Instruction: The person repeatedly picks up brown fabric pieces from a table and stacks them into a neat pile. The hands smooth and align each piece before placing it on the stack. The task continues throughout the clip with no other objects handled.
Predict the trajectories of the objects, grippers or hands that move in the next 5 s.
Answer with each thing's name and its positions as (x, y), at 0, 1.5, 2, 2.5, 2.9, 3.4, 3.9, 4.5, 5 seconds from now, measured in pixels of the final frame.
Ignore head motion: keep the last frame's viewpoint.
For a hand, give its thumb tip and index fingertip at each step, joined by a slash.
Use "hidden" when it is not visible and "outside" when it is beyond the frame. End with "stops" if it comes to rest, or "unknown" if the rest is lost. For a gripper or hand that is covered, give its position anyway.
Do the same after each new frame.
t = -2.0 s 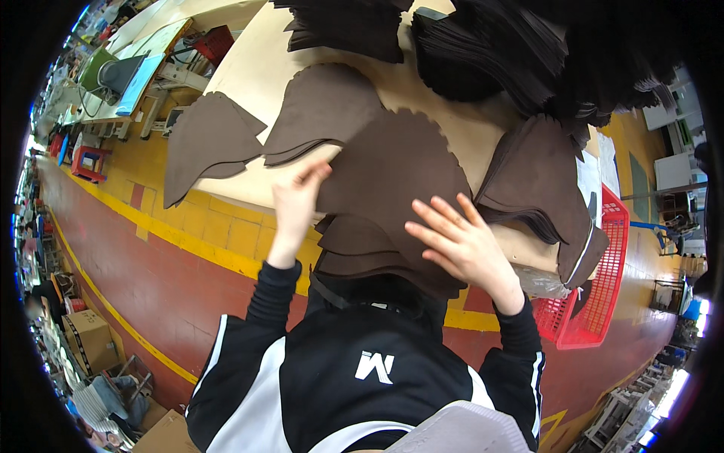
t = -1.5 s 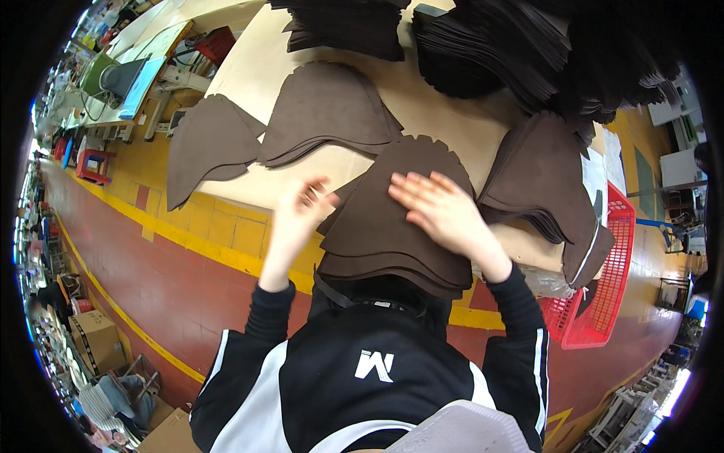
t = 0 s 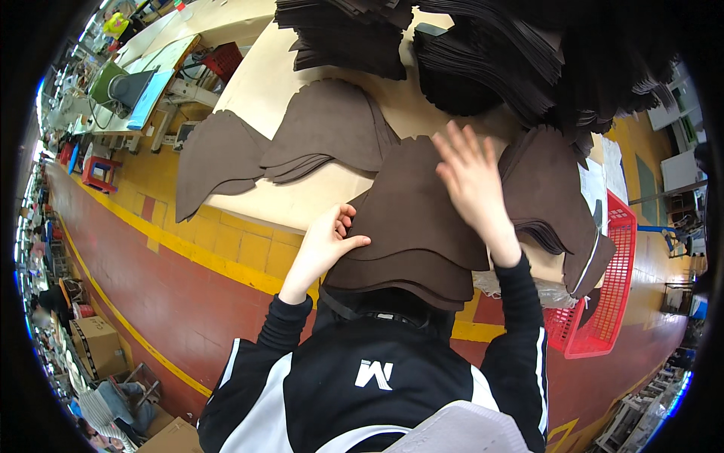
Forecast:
brown fabric piece: (413, 204) (335, 126) stops
brown fabric piece: hidden (406, 228) (405, 219) (405, 220) (408, 220) (395, 212) (399, 218) stops
left hand: (368, 241)/(353, 217) (366, 242)/(347, 215) (344, 210)/(347, 211) (343, 210)/(350, 211) (344, 210)/(350, 212) (335, 196)/(348, 197) (345, 208)/(351, 210) stops
right hand: (436, 172)/(431, 144) (425, 167)/(421, 135) (407, 260)/(396, 218) (365, 309)/(345, 257) (377, 290)/(372, 234) (413, 290)/(428, 235) (393, 210)/(408, 165) (414, 212)/(409, 186) (410, 243)/(398, 229)

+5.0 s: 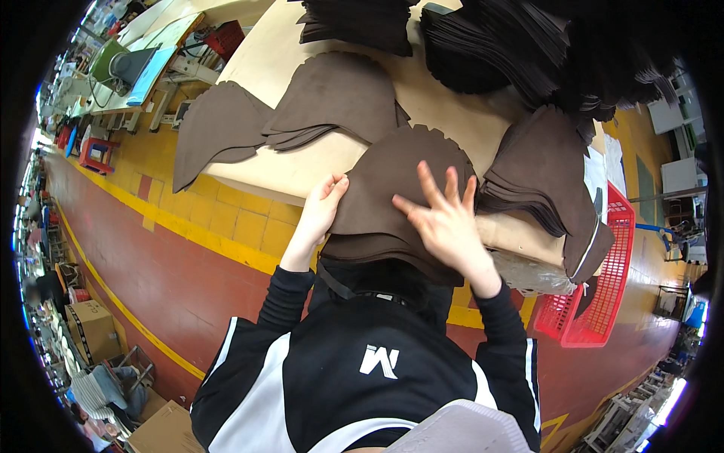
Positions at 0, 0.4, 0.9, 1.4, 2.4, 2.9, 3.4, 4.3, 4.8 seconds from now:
brown fabric piece: (402, 187) (402, 190) (285, 122) (219, 126) (219, 126) (219, 126) (219, 126) hidden hidden
brown fabric piece: hidden hidden (407, 204) (407, 204) (410, 196) (408, 194) (410, 195) (226, 124) (226, 124)
left hand: (346, 179)/(353, 182) (345, 178)/(352, 181) (229, 133)/(235, 126) (204, 153)/(202, 146) (360, 199)/(350, 177) (349, 187)/(350, 179) (350, 188)/(349, 180) (361, 202)/(355, 176) (366, 182)/(360, 170)
right hand: (412, 213)/(399, 200) (453, 147)/(449, 124) (481, 207)/(486, 178) (397, 235)/(386, 199) (423, 156)/(413, 129) (366, 287)/(352, 238) (354, 267)/(352, 209) (377, 288)/(368, 235) (414, 202)/(420, 158)

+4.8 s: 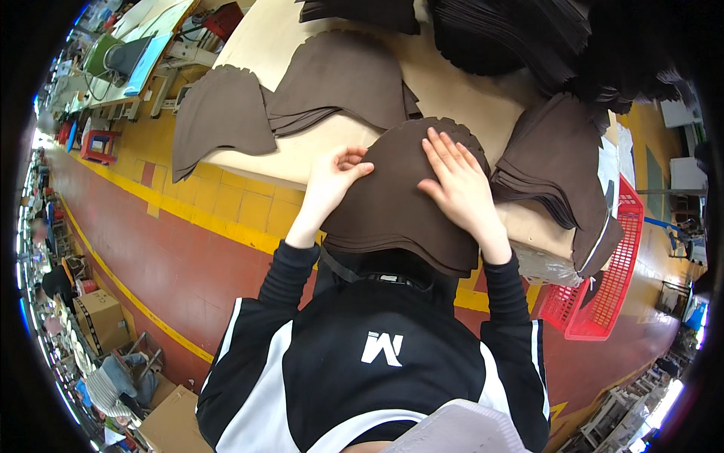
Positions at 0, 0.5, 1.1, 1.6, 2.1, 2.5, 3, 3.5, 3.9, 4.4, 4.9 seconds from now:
brown fabric piece: (407, 187) (399, 170) (220, 111) (220, 111) (220, 111) hidden hidden hidden hidden hidden hidden
brown fabric piece: hidden hidden (417, 188) (413, 185) (307, 124) (235, 112) (235, 112) (235, 112) hidden hidden hidden
brown fabric piece: hidden hidden hidden hidden (415, 193) (415, 193) (415, 193) (279, 111) (234, 115) stops
left hand: (372, 170)/(365, 157) (335, 150)/(331, 138) (357, 184)/(351, 158) (376, 179)/(364, 166) (247, 122)/(247, 111) (333, 181)/(332, 164) (372, 204)/(358, 186) (231, 131)/(220, 118) (336, 183)/(331, 158) (370, 176)/(368, 158) (368, 163)/(370, 152)
right hand: (422, 191)/(428, 146) (424, 277)/(413, 229) (386, 244)/(387, 188) (423, 221)/(433, 166) (436, 233)/(434, 183) (385, 243)/(386, 189) (413, 233)/(423, 185) (440, 184)/(443, 139) (380, 276)/(372, 229) (405, 265)/(401, 218) (412, 209)/(407, 170)

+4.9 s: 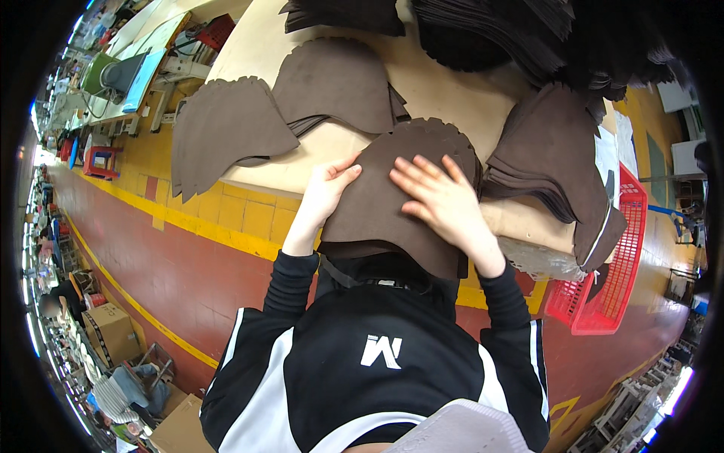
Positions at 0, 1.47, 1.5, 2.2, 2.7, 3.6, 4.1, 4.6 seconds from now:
brown fabric piece: (228, 125) (228, 125) (228, 125) (228, 125) (232, 126) (398, 162) (405, 159) (408, 155)
brown fabric piece: (402, 190) (407, 195) (407, 195) (333, 71) (328, 77) stops
left hand: (359, 167)/(362, 155) (360, 171)/(366, 159) (358, 171)/(365, 159) (280, 77)/(266, 56) (281, 165)/(284, 134) (416, 261)/(436, 233) (353, 187)/(342, 164) (348, 185)/(340, 163)
right hand: (404, 210)/(397, 171) (371, 194)/(355, 163) (368, 197)/(352, 167) (462, 209)/(454, 180) unknown

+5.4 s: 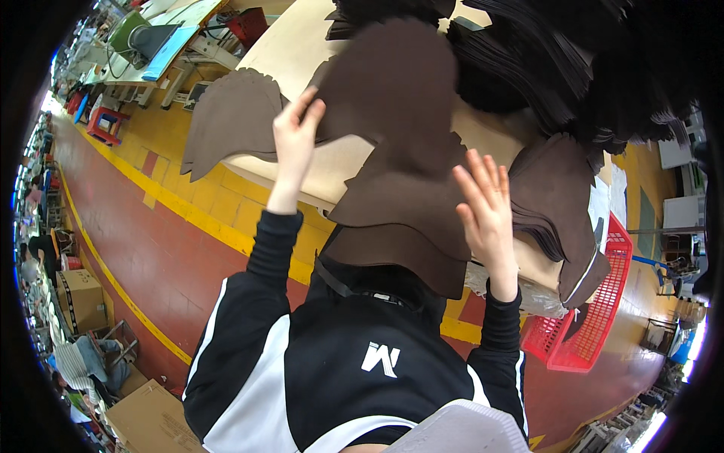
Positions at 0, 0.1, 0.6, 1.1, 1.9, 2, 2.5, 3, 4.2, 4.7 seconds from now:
brown fabric piece: hidden hidden hidden hidden (222, 115) (217, 110) (406, 193) (397, 192) (413, 185) (407, 189)
brown fabric piece: (402, 195) (402, 195) (402, 195) (419, 153) (354, 85) stops
brown fabric piece: (390, 88) (360, 68) (350, 32) stops
left hand: (324, 107)/(313, 91) (314, 93)/(294, 77) (370, 201)/(361, 175) (369, 167)/(367, 139) (248, 136)/(246, 123) (227, 136)/(225, 131) (426, 267)/(441, 255) (359, 204)/(347, 181) (367, 188)/(361, 172) (366, 189)/(362, 174)
right hand: (453, 206)/(449, 172) (425, 227)/(412, 196) (438, 143)/(434, 125) (470, 200)/(472, 166) (468, 218)/(473, 186) (472, 223)/(477, 190) (519, 228)/(526, 192) (409, 164)/(400, 142) (386, 211)/(392, 165) (403, 179)/(414, 138)

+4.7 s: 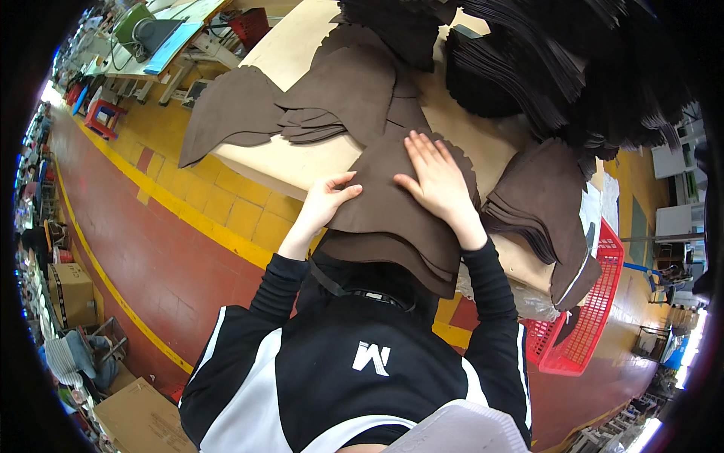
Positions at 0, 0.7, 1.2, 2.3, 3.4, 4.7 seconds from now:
brown fabric piece: hidden hidden hidden hidden (402, 184) (244, 116)
brown fabric piece: hidden (408, 193) (408, 193) (404, 198) (243, 117) hidden
brown fabric piece: (402, 190) (288, 111) (241, 114) (241, 114) hidden hidden
left hand: (361, 190)/(357, 175) (228, 124)/(226, 111) (343, 202)/(342, 176) (357, 190)/(356, 176) (342, 190)/(338, 177) (226, 151)/(212, 125)
right hand: (398, 180)/(409, 140) (439, 207)/(438, 172) (364, 267)/(361, 213) (395, 193)/(417, 149) (372, 235)/(374, 185) (428, 245)/(423, 212)

